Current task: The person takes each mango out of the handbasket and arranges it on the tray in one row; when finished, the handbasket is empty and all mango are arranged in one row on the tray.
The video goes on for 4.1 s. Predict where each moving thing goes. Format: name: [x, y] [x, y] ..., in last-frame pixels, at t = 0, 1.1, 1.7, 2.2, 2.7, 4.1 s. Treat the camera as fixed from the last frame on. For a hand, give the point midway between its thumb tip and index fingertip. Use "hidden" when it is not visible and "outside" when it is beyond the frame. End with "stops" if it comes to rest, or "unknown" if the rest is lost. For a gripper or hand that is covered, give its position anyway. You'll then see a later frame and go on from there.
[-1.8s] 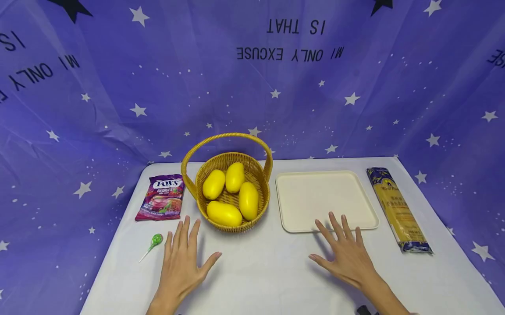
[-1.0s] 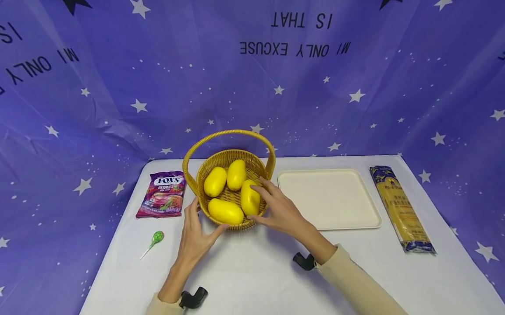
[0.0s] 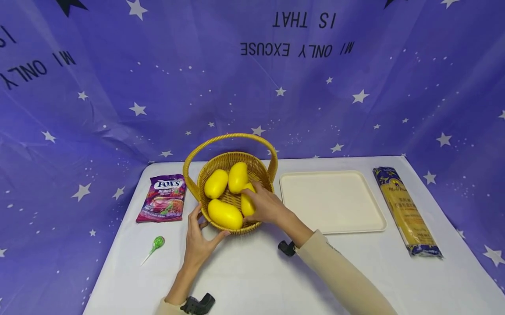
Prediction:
yellow mango: [249, 200] [249, 200] [255, 190] [276, 191] [296, 192] [298, 197]
right hand: [240, 208] [240, 204] [246, 196] [266, 198] [288, 198] [291, 199]

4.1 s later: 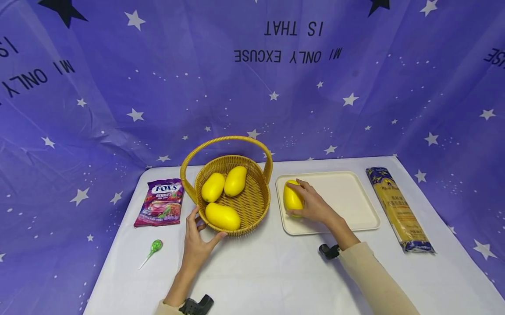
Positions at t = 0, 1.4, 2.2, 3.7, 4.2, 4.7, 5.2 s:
yellow mango: [223, 216] [223, 216] [223, 216] [223, 215] [223, 213] [225, 212] [237, 195]
right hand: [287, 199] [275, 196] [228, 213] [221, 220] [221, 218] [221, 216] [234, 200]

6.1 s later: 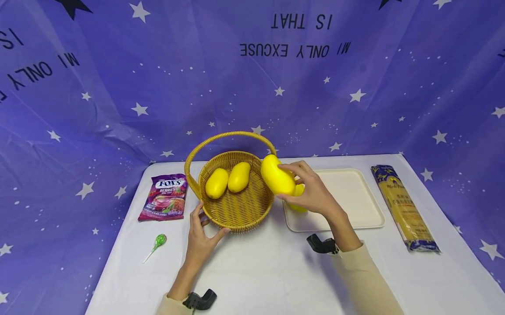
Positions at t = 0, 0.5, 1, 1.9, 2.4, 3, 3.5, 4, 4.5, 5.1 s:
yellow mango: [278, 177] [306, 175] [318, 185] [318, 192] stops
right hand: [277, 182] [305, 178] [317, 186] [316, 193] [317, 194] [320, 191] [285, 186] [248, 188] [234, 180] [231, 185]

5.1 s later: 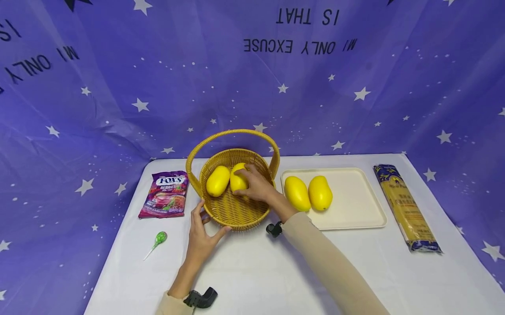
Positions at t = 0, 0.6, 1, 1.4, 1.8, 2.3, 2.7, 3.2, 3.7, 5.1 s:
yellow mango: [239, 179] [239, 180] [239, 179] [239, 178] [240, 177] [248, 175] [264, 175] [294, 174] [332, 174] [342, 191]
right hand: [232, 183] [233, 186] [233, 187] [233, 186] [234, 186] [242, 186] [260, 185] [290, 186] [328, 182] [338, 196]

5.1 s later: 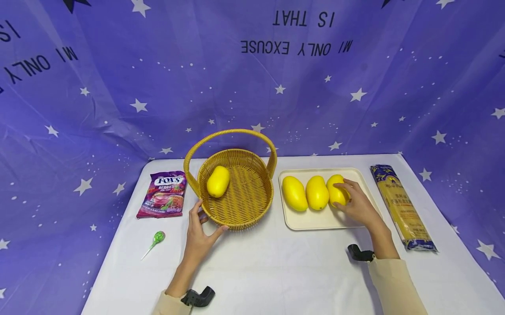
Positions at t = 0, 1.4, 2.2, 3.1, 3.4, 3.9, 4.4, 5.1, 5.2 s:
yellow mango: [218, 181] [218, 181] [218, 181] [216, 185] [219, 191] [219, 193] [219, 195] [227, 191] [229, 189]
right hand: [335, 195] [274, 197] [231, 188] [213, 192] [216, 199] [216, 200] [216, 203] [223, 199] [226, 199]

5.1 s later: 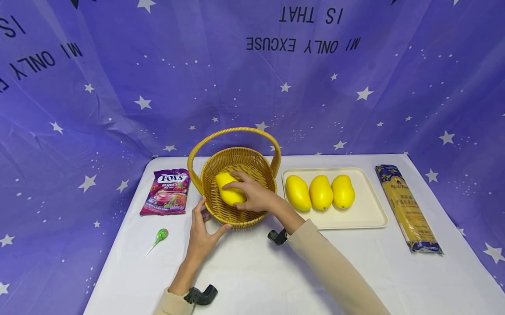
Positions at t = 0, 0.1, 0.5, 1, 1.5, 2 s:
yellow mango: [230, 190] [233, 188] [242, 186] [262, 179] [301, 174] [354, 169]
right hand: [226, 198] [229, 198] [238, 197] [259, 191] [299, 185] [351, 177]

